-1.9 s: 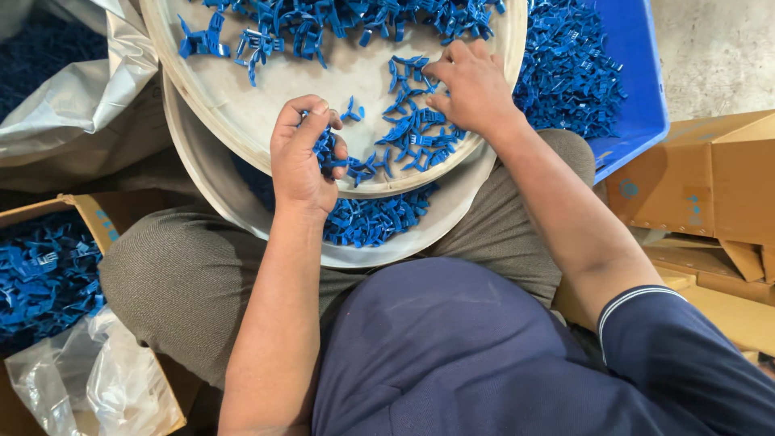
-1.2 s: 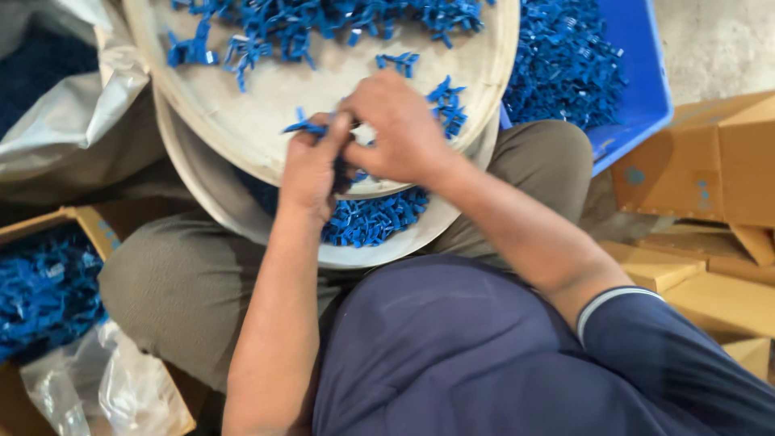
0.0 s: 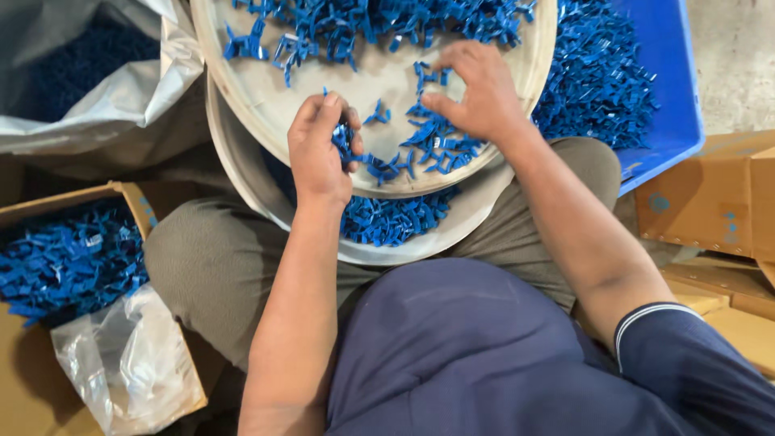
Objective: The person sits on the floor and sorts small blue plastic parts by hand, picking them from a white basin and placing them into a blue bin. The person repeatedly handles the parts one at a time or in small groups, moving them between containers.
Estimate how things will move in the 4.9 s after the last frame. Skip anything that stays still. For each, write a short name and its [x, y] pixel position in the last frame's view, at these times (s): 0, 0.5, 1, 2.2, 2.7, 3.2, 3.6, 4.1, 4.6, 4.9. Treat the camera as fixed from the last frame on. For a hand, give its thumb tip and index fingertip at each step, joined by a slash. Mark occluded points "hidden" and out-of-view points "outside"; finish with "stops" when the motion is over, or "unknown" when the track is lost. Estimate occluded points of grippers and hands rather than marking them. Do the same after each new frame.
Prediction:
small heap of blue plastic clips: [436, 148] [407, 169] [394, 163] hidden [399, 171] hidden hidden hidden hidden hidden
right hand: [428, 103]/[438, 72] [418, 189]/[408, 143] [411, 170]/[410, 143] unknown

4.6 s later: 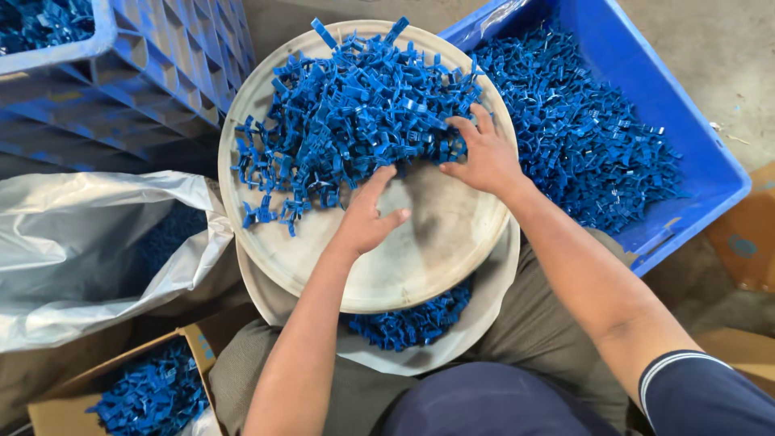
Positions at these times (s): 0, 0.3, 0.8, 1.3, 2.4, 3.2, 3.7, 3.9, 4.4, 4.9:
handful of blue plastic parts: hidden hidden hidden hidden [376, 194] [392, 207] [381, 202] [379, 198] [371, 197] [380, 207]
left hand: [405, 221]/[394, 178] [383, 213]/[376, 185] [373, 244]/[369, 225] [387, 261]/[380, 244] [392, 202]/[385, 184] [407, 216]/[413, 207] [379, 196]/[380, 175] [384, 195]/[384, 179] [374, 187]/[374, 184] [379, 191]/[387, 204]
right hand: [443, 176]/[451, 125] [428, 230]/[415, 187] [443, 193]/[435, 176] [422, 222]/[414, 205] [415, 207]/[409, 178] [417, 196]/[410, 187] [434, 177]/[430, 181] [418, 203]/[410, 198] [412, 204]/[407, 194] [405, 206]/[402, 196]

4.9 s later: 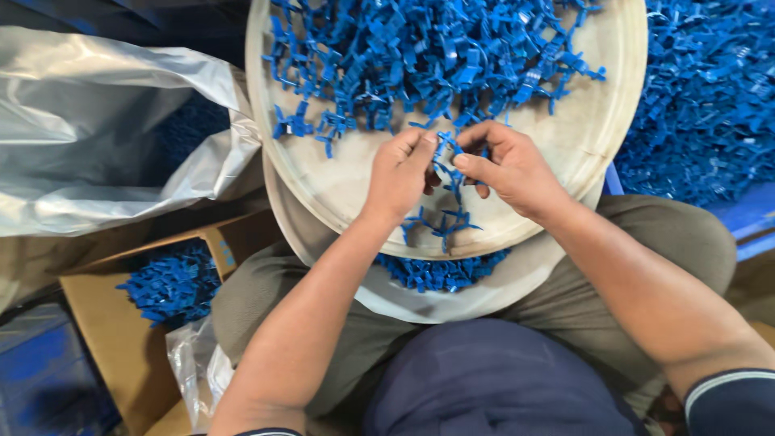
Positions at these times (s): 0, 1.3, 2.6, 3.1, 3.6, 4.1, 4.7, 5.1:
handful of blue plastic parts: [431, 157] [422, 147] [466, 171] [440, 169] [408, 166] [422, 193] [400, 170] [386, 155]
left hand: [433, 137]/[440, 155] [435, 133]/[433, 149] [485, 168]/[480, 172] [471, 158]/[472, 150] [424, 138]/[423, 141] [445, 152]/[439, 169] [449, 176]/[445, 186] [383, 126]/[383, 129]
right hand: [463, 162]/[461, 148] [472, 167]/[479, 146] [496, 146]/[496, 133] [496, 171]/[505, 144] [459, 207]/[457, 199] [454, 168]/[458, 160] [447, 168]/[444, 152] [454, 198]/[453, 172]

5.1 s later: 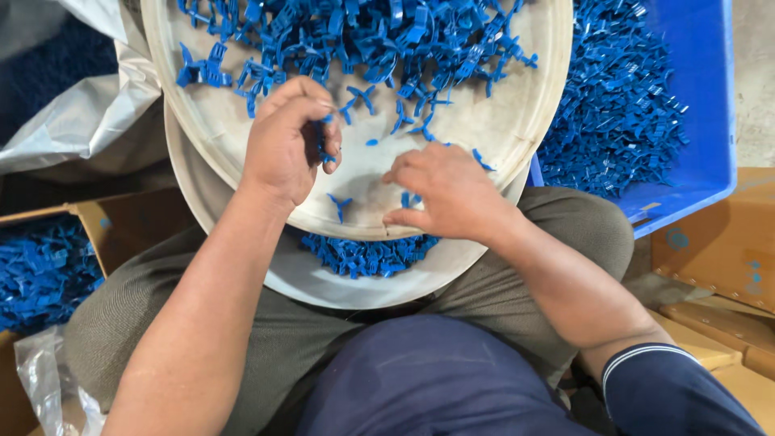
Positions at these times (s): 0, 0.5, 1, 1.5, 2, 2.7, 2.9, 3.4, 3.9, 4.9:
handful of blue plastic parts: [325, 139] [334, 148] [341, 138] [348, 128] [362, 149] [382, 177] [369, 148] [367, 145] [333, 145] [376, 174]
left hand: [323, 103]/[323, 107] [350, 107]/[346, 111] [372, 123]/[360, 128] [384, 133]/[375, 124] [384, 133]/[380, 144] [402, 187]/[388, 169] [387, 136]/[378, 143] [383, 135]/[375, 135] [359, 112]/[347, 113] [395, 139]/[393, 162]
right hand: [400, 197]/[401, 167] [402, 199]/[396, 156] [468, 121]/[477, 77] [454, 110]/[472, 91] [413, 137]/[420, 139] [437, 119]/[435, 120] [411, 163]/[424, 148] [412, 210]/[423, 195] [411, 147]/[438, 140] [402, 157]/[415, 134]

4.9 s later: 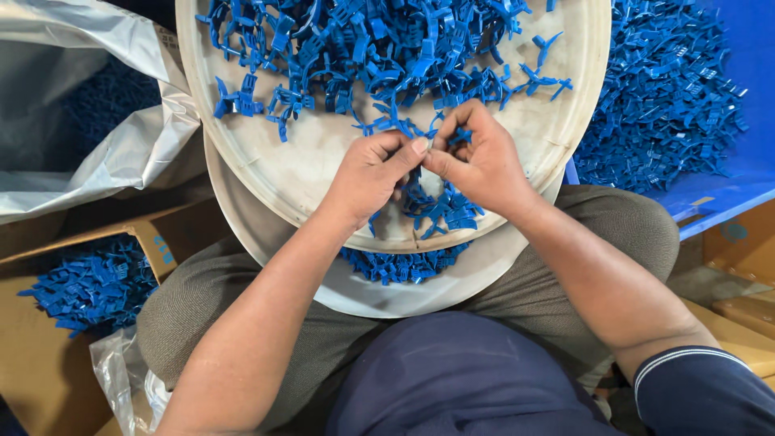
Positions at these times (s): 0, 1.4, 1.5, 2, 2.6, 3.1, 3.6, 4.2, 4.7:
handful of blue plastic parts: [402, 176] [370, 149] [372, 152] [385, 156] [390, 136] [404, 136] [404, 134] [404, 138] [366, 144]
left hand: [421, 141]/[419, 163] [386, 115]/[385, 125] [388, 119]/[388, 122] [403, 137]/[389, 138] [416, 134]/[418, 137] [426, 143]/[423, 127] [439, 141]/[425, 148] [429, 140]/[416, 151] [383, 108]/[381, 118]
right hand: [428, 159]/[440, 135] [476, 165]/[476, 140] [471, 165]/[467, 149] [461, 148]/[460, 145] [444, 128]/[449, 124] [456, 102]/[459, 120] [443, 127]/[434, 119] [445, 139]/[443, 132] [496, 151]/[498, 132]

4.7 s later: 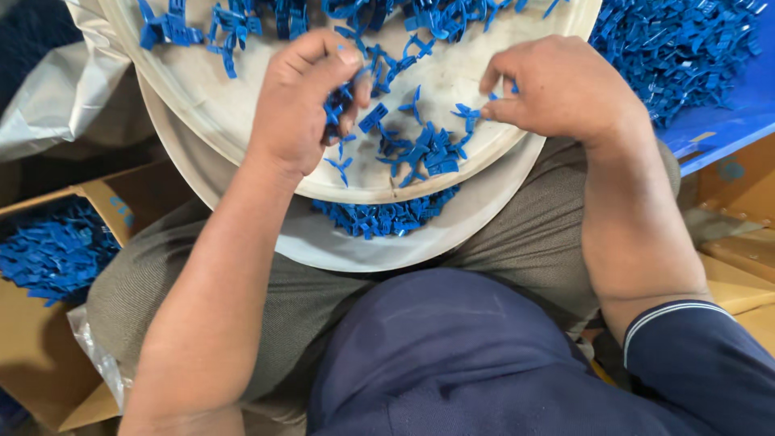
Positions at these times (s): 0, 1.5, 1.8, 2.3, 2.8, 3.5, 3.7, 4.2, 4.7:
handful of blue plastic parts: [339, 107] [224, 75] [277, 131] outside hidden hidden hidden hidden hidden
few blue plastic clips: hidden hidden hidden hidden hidden hidden [396, 120] [363, 98] [362, 143]
left hand: [355, 61]/[354, 74] [189, 21]/[205, 35] [271, 76]/[260, 55] outside [392, 123]/[354, 51] [366, 90]/[368, 83] [392, 112]/[394, 95] [353, 104]/[359, 88] [366, 112]/[361, 106]
right hand: [489, 105]/[491, 83] [413, 119]/[413, 114] [419, 94]/[393, 63] [482, 70]/[487, 50] [473, 60]/[477, 51] [428, 115]/[427, 96] [396, 151]/[382, 127] [428, 129]/[434, 125] [463, 77]/[472, 64]

